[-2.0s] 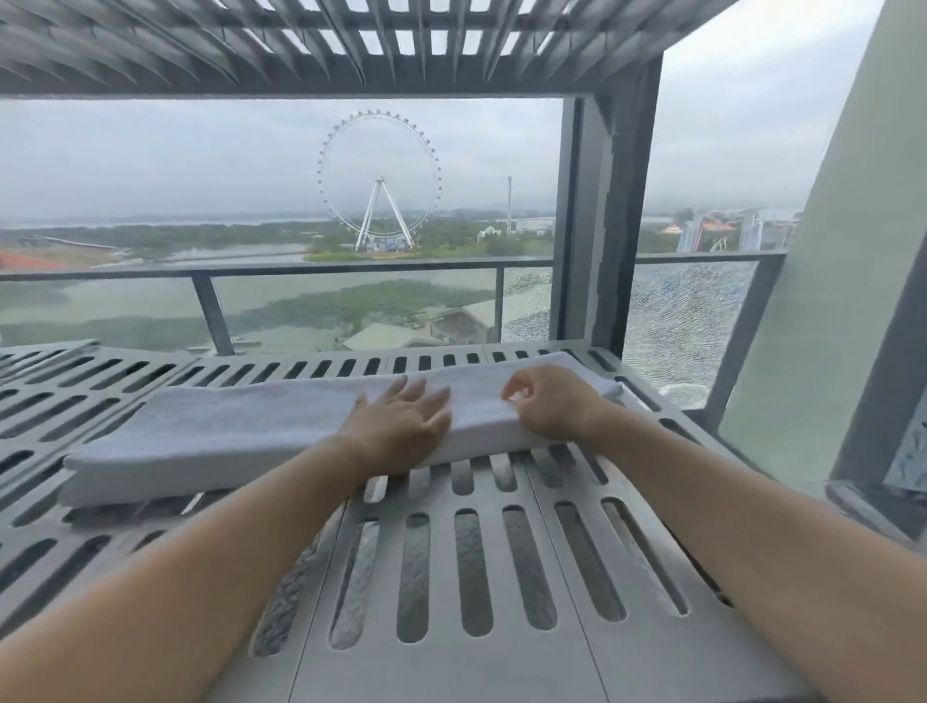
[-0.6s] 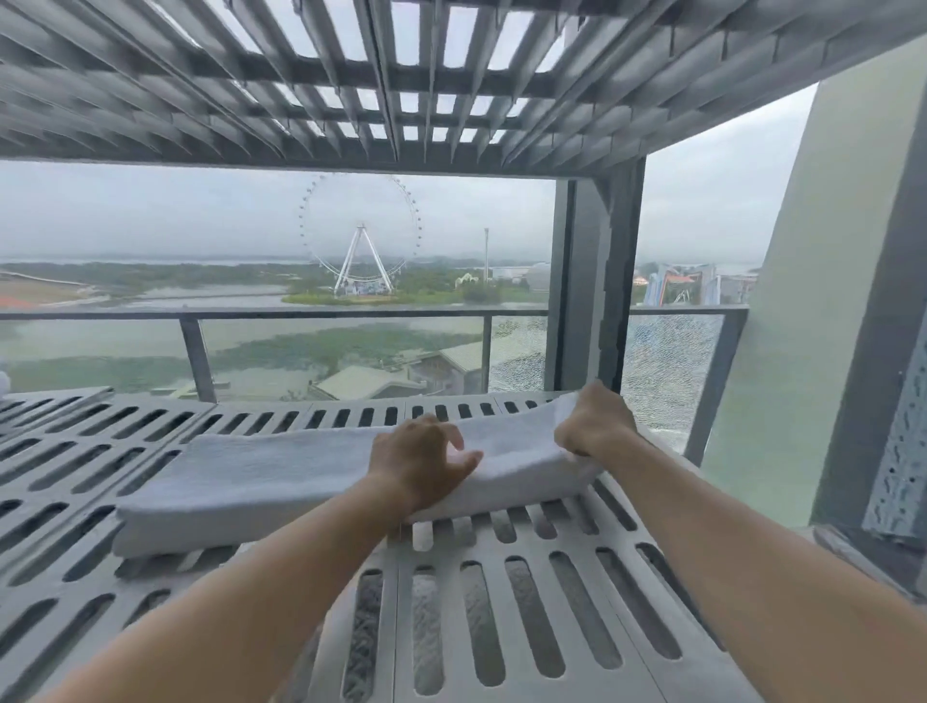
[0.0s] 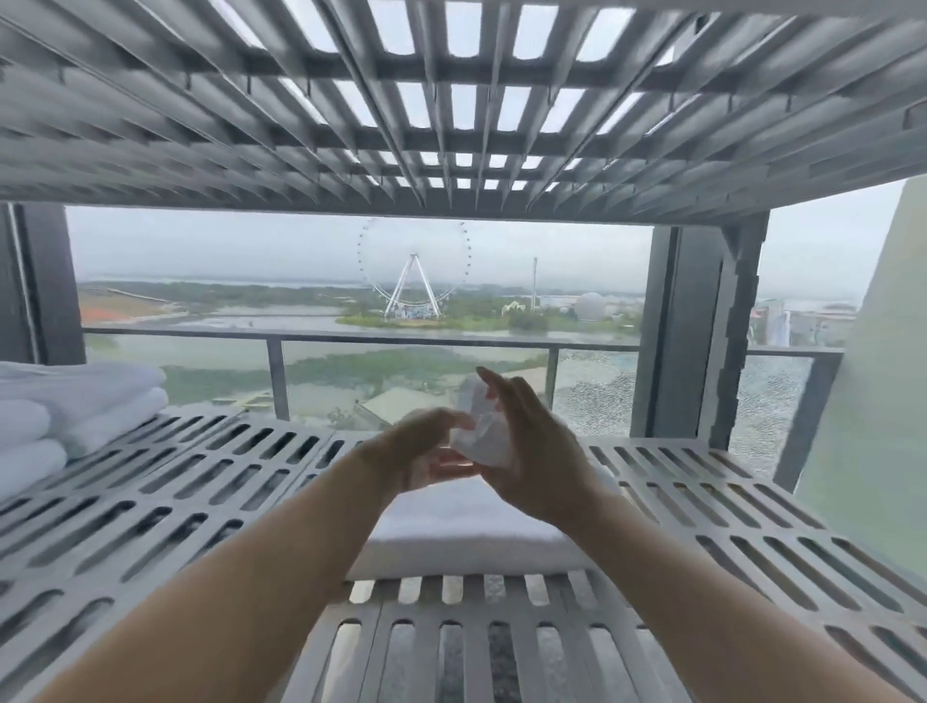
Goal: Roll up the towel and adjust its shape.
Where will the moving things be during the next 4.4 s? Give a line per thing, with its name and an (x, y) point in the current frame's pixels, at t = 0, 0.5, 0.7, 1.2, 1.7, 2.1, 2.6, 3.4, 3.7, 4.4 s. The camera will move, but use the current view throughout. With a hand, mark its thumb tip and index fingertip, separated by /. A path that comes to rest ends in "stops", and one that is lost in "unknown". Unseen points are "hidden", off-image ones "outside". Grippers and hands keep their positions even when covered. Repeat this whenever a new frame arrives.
white towel: (466, 510) (443, 504) (438, 497) (429, 512) (444, 512) (452, 502) (445, 511) (435, 502) (436, 500) (447, 505)
left hand: (484, 428)/(488, 426) (430, 426)/(418, 448) (393, 454)/(393, 449) (357, 497)/(363, 492) (384, 502)/(344, 451) (427, 526)/(418, 479) (384, 502)/(405, 475) (339, 509)/(387, 472) (340, 505)/(366, 482) (410, 469)/(417, 481)
right hand: (475, 461)/(479, 367) (526, 485)/(536, 440) (551, 482)/(536, 456) (534, 502)/(507, 468) (525, 505)/(507, 473) (515, 507)/(518, 468) (537, 518)/(519, 460) (499, 527)/(505, 475) (512, 532)/(509, 481) (489, 469)/(475, 459)

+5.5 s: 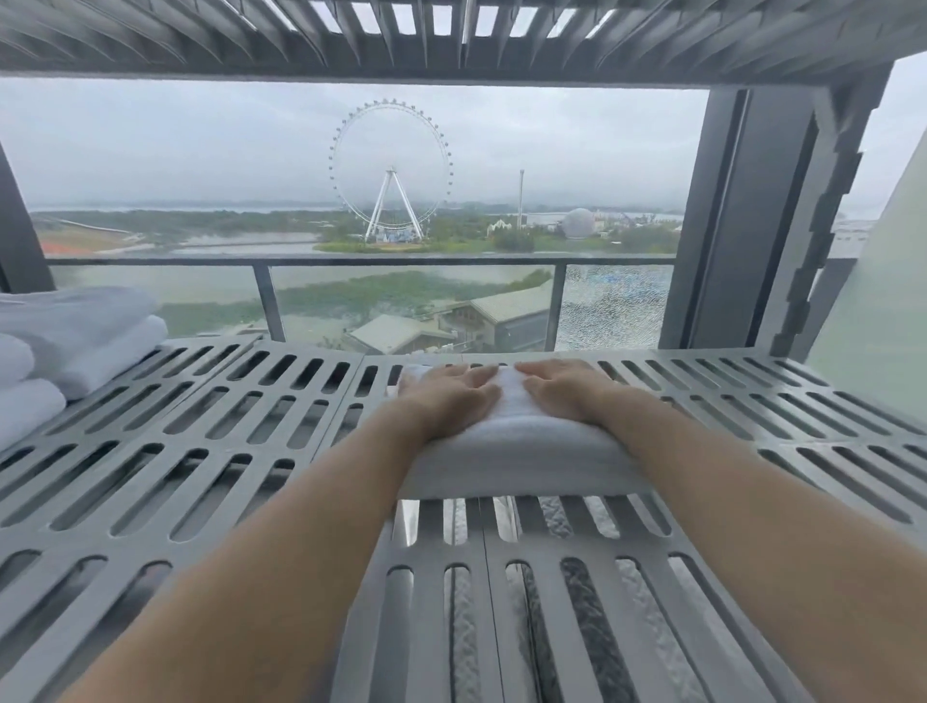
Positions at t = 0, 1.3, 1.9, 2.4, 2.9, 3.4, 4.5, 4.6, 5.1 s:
white towel: (516, 432) (500, 426) (493, 424) (488, 420) (492, 421) (487, 420) (510, 423) (512, 424) (532, 420)
left hand: (497, 385)/(496, 366) (424, 415)/(466, 391) (442, 448)/(455, 431) (431, 429)/(436, 412) (416, 459)/(424, 425) (413, 436)/(441, 382) (497, 377)/(477, 388) (496, 386)/(484, 376) (505, 408)/(505, 394)
right hand: (524, 375)/(513, 363) (587, 424)/(530, 389) (542, 444)/(525, 399) (527, 443)/(520, 396) (526, 425)/(510, 390) (560, 430)/(524, 387) (522, 381)/(504, 372) (515, 394)/(499, 375) (575, 363)/(542, 377)

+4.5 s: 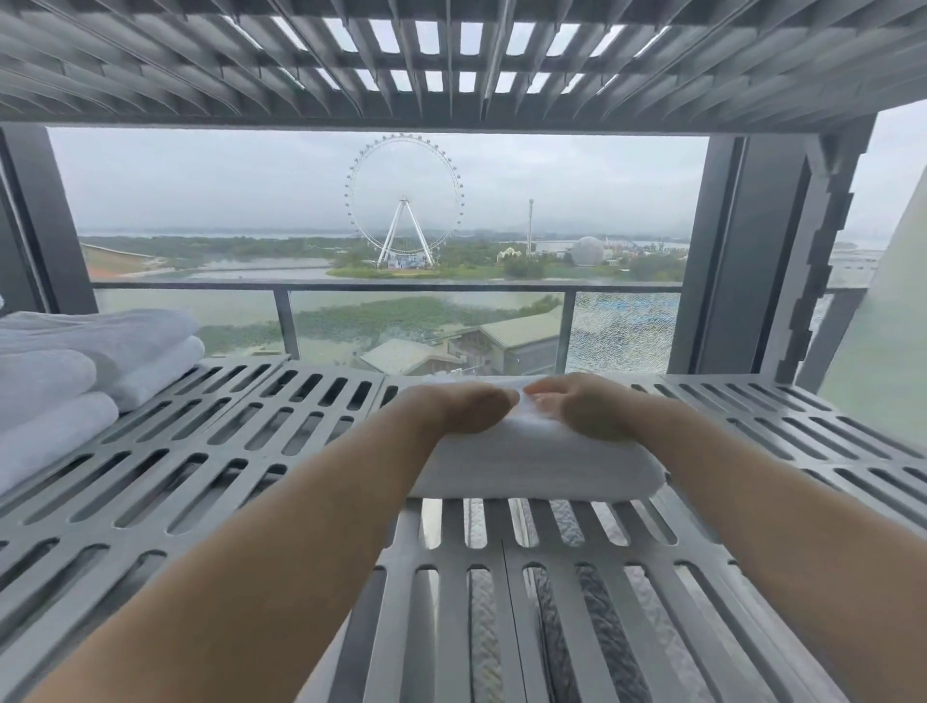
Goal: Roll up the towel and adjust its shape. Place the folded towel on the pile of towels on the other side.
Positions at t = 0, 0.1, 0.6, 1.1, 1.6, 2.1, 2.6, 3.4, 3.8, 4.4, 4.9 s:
white towel: (524, 439) (526, 441) (545, 436) (530, 433) (533, 436) (538, 426) (556, 437) (513, 435) (158, 511) hidden hidden
left hand: (513, 395)/(494, 407) (511, 405)/(500, 396) (521, 423)/(520, 412) (468, 452)/(502, 407) (449, 443)/(493, 408) (504, 473)/(520, 412) (518, 468)/(531, 409) (426, 496)/(458, 419) outside/(29, 468) unknown
right hand: (536, 400)/(519, 391) (529, 412)/(514, 395) (585, 383)/(555, 396) (563, 459)/(535, 413) (585, 458)/(553, 415) (579, 465)/(555, 424) (587, 490)/(573, 402) (562, 440)/(547, 401) (278, 514)/(245, 441) unknown

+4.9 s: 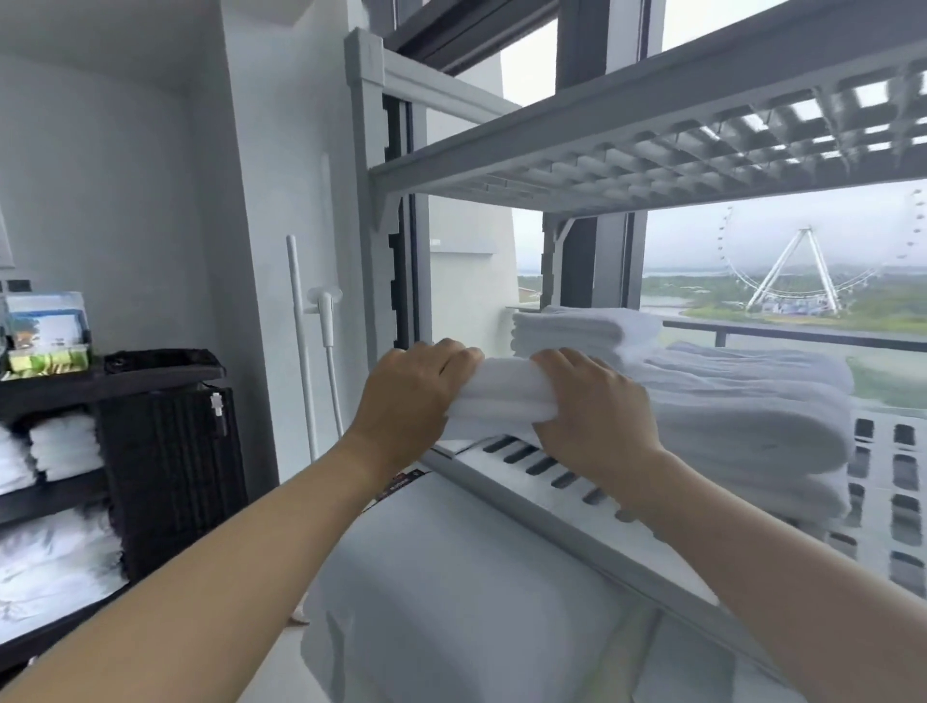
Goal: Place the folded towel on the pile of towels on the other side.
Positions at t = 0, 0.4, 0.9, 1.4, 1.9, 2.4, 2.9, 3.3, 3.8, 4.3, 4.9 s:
white towel: (500, 397) (492, 340) (507, 373) (508, 364) (506, 364) (507, 370) (494, 372) (500, 372) (519, 384) (530, 397) (499, 375)
left hand: (425, 399)/(465, 360) (440, 339)/(464, 310) (464, 391)/(483, 363) (462, 386)/(479, 363) (462, 365)/(490, 350) (473, 410)/(495, 364) (453, 395)/(484, 361) (443, 380)/(481, 360) (505, 340)/(524, 349) (529, 369)/(549, 355) (474, 414)/(498, 365)
right hand: (551, 409)/(537, 373) (528, 370)/(523, 326) (527, 412)/(523, 372) (533, 408)/(521, 363) (535, 406)/(523, 361) (513, 422)/(516, 366) (515, 411)/(512, 362) (533, 424)/(520, 371) (550, 349)/(549, 346) (541, 365)/(550, 353) (501, 385)/(518, 369)

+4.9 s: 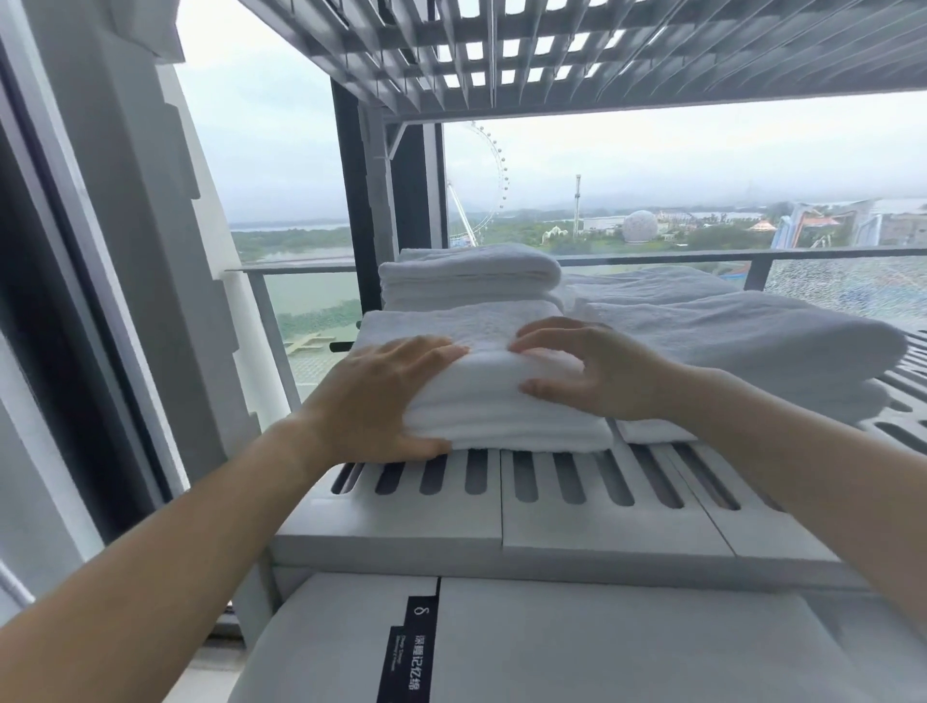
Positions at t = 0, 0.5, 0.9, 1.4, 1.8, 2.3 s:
left hand: (450, 443)/(465, 349) (422, 401)/(460, 335) (407, 410)/(453, 342) (422, 445)/(456, 350) (402, 409)/(465, 331) (406, 402)/(461, 332)
right hand: (519, 380)/(505, 346) (542, 418)/(512, 335) (542, 411)/(510, 338) (523, 446)/(498, 334) (530, 422)/(496, 330) (530, 417)/(494, 336)

